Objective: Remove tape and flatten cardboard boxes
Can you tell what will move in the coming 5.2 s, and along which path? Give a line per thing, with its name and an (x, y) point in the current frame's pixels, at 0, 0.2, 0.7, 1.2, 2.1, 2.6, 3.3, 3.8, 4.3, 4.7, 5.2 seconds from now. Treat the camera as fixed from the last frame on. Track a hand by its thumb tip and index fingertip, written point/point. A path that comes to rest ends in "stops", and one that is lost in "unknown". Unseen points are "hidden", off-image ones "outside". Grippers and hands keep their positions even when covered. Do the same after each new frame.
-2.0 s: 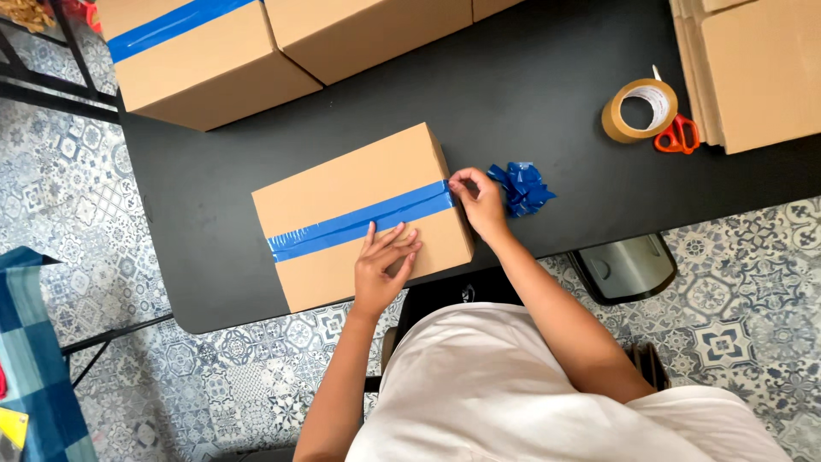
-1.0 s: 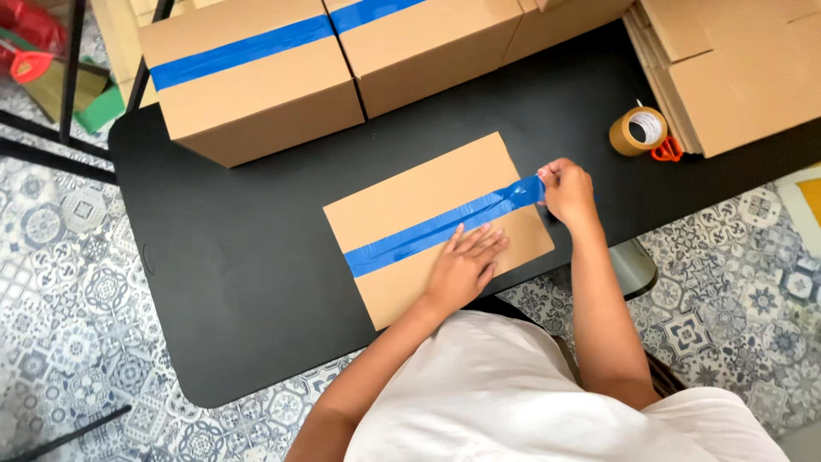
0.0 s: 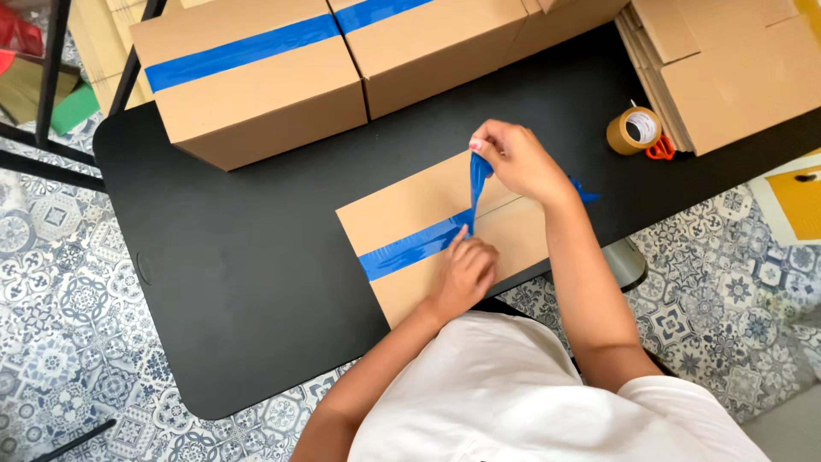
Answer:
brown cardboard box: (443, 235) (443, 227) (438, 236) (447, 236) (428, 233) (404, 235) (517, 185) (531, 179) (518, 182) (528, 182) (539, 180)
blue tape strip: (449, 231) (432, 236) (422, 232) (345, 267) (349, 256) (493, 200) (609, 199) (606, 168) (571, 199) (565, 198) (568, 187)
crumpled blue tape ball: (581, 194) (581, 194) (581, 194) (581, 194) (581, 194) (581, 194) (581, 194) (581, 194) (567, 202) (563, 200) (563, 184)
left hand: (495, 265)/(498, 252) (461, 261)/(429, 225) (386, 268)/(380, 249) (299, 265)/(328, 255) (346, 320)/(347, 301) (374, 307)/(351, 265) (511, 256)/(475, 218) (527, 248)/(486, 214) (520, 256)/(478, 218) (521, 257)/(482, 217) (540, 263)/(466, 223)
right hand: (477, 145)/(476, 153) (441, 192)/(437, 207) (450, 208)/(455, 173) (371, 290)/(364, 247) (361, 246)/(343, 247) (501, 194)/(503, 201) (597, 180)/(591, 178) (605, 166)/(608, 153) (574, 213)/(579, 180) (566, 213)/(568, 193) (590, 183)/(587, 187)

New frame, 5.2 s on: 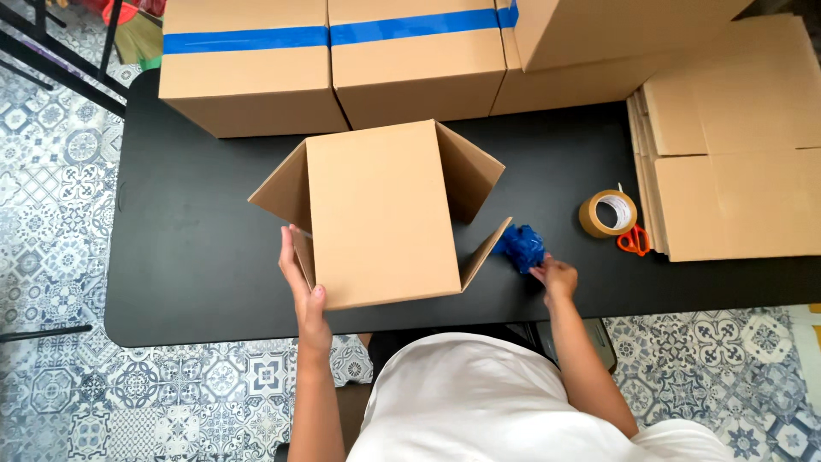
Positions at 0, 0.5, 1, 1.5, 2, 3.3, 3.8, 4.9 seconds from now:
brown cardboard box: (382, 214) (386, 222) (333, 244) (329, 255) (338, 245) (322, 236) (309, 235) (337, 225)
left hand: (326, 286)/(287, 229) (296, 274)/(299, 254) (330, 279)/(317, 252) (350, 316)/(356, 304) (309, 276)/(323, 263) (212, 272)/(227, 248) (204, 269)/(220, 243) (189, 246)/(197, 216)
right hand: (547, 256)/(546, 259) (487, 238)/(480, 218) (454, 275)/(442, 262) (474, 296)/(465, 269) (486, 265)/(458, 298) (364, 272)/(371, 203) (402, 250)/(382, 205) (466, 218)/(470, 188)

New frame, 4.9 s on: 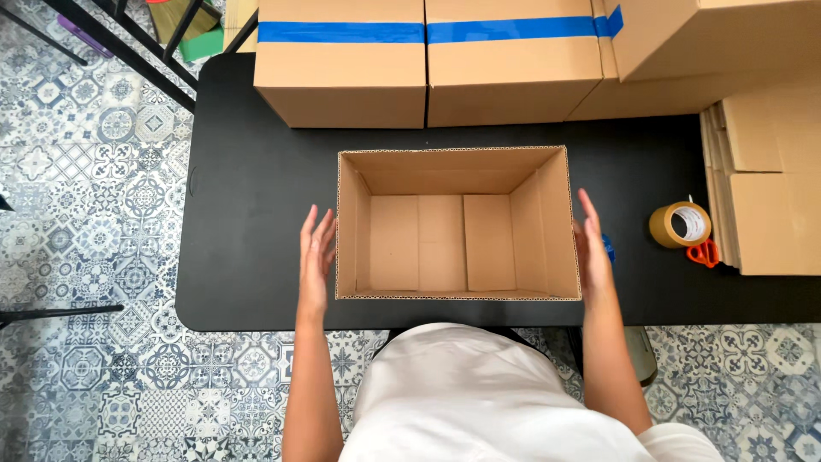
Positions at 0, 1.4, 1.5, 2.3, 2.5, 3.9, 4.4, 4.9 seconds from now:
brown cardboard box: (455, 226) (472, 206) (468, 212) (470, 219) (469, 215) (474, 198) (479, 195) (476, 218)
left hand: (322, 240)/(320, 210) (349, 168)/(358, 159) (362, 179)/(358, 170) (427, 246)/(436, 242) (428, 251)/(428, 243) (299, 224)/(319, 193) (337, 141)/(373, 139) (420, 179)/(443, 186)
right hand: (580, 225)/(576, 195) (611, 149)/(598, 138) (585, 160)/(578, 152) (517, 233)/(498, 228) (512, 238)/(503, 228) (623, 247)/(609, 223) (582, 285)/(580, 258) (489, 266)/(545, 237)

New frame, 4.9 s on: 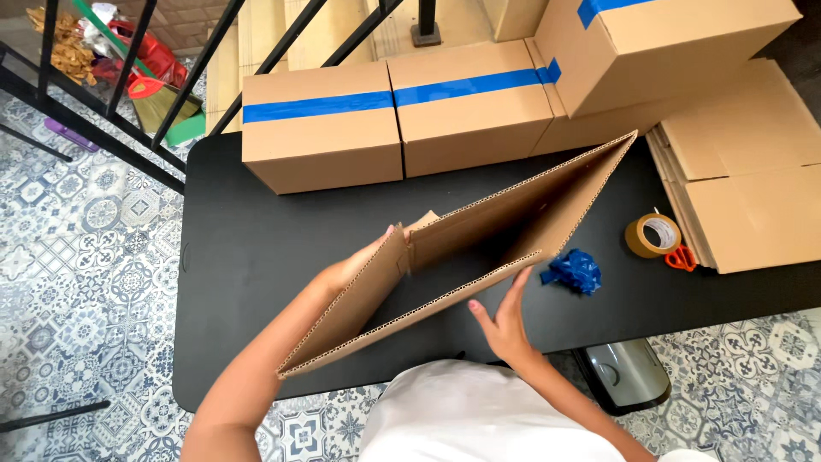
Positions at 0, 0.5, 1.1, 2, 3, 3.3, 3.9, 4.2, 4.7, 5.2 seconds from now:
brown cardboard box: (459, 254) (457, 260) (420, 241) (746, 212) (742, 192) (744, 190) (753, 174) stops
brown cardboard box: (654, 49) (654, 49) (654, 49) (654, 49) (654, 49) (654, 49) (654, 49) (654, 49) outside (550, 175)
left hand: (402, 225)/(424, 229) (423, 307)/(482, 236) (368, 241)/(398, 234) outside (736, 216)/(752, 201) (731, 210)/(749, 194) (724, 212)/(735, 199) (708, 96)/(718, 65) (646, 47)/(604, 42) (429, 250)/(415, 235)
right hand: (479, 298)/(526, 264) (464, 262)/(464, 222) (577, 239)/(589, 236) outside (817, 267)/(806, 271) (808, 263)/(808, 271) (772, 234)/(794, 218) (805, 98)/(784, 98) (820, 36)/(773, 55) (622, 230)/(599, 226)

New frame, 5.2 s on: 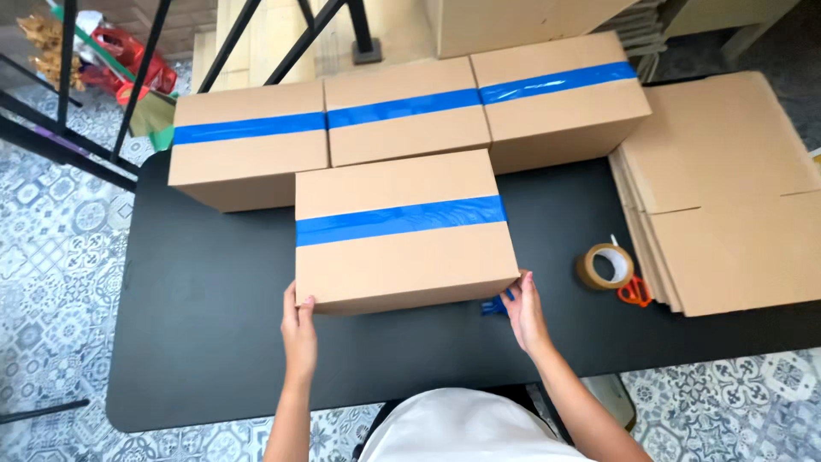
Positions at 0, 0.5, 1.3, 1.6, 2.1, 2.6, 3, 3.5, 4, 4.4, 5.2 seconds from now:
brown cardboard box: (404, 231) (381, 274) (366, 286) (368, 285) (361, 289) (373, 283) stops
blue tape strip: (400, 219) (400, 219) (362, 286) (354, 287) (230, 318) (195, 350) (289, 312) (265, 344) (316, 377) (327, 374) (497, 336)
left hand: (305, 297)/(299, 278) (284, 344)/(278, 322) (333, 335)/(324, 304) (367, 323)/(333, 279) (354, 317)/(285, 285) (281, 312)/(279, 295) (254, 318)/(253, 302) (296, 324)/(316, 301) (355, 371)/(365, 313) (371, 366)/(372, 346) (470, 349)/(479, 344)
right hand: (528, 274)/(509, 267) (482, 315)/(472, 316) (471, 269)/(471, 278) (468, 255)/(471, 257) (366, 296)/(372, 299) (335, 304)/(343, 308) (352, 294)/(352, 289) (320, 342)/(353, 314) (385, 351)/(398, 337) (395, 358)/(404, 351) (504, 322)/(518, 317)

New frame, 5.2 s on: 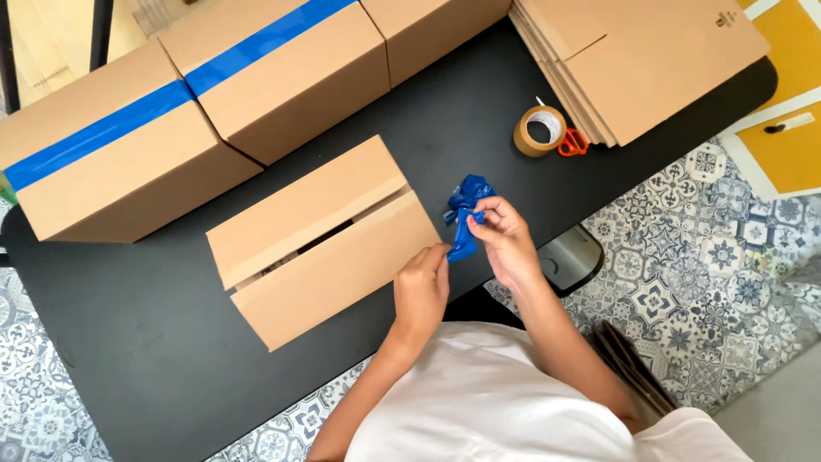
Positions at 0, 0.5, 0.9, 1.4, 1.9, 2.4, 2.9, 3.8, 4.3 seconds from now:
brown cardboard box: (323, 241) (323, 241) (323, 241) (323, 241) (323, 241) (323, 241) (320, 244) (324, 268) (309, 264)
blue tape strip: (464, 235) (502, 195) (525, 164) (480, 192) hidden hidden hidden hidden hidden
left hand: (445, 258)/(452, 250) (484, 220)/(499, 198) (495, 229)/(523, 185) (481, 217)/(468, 186) (463, 239)/(455, 193) (475, 233)/(479, 198) (210, 343)/(241, 326) (310, 328)/(302, 325) (241, 349)/(241, 349)
right hand: (467, 220)/(477, 209) (498, 180)/(508, 168) (518, 160)/(523, 152) (474, 199)/(481, 181) (469, 225)/(473, 176) (481, 216)/(485, 158) (418, 200)/(408, 207) (428, 221)/(443, 262) (364, 284)/(345, 281)

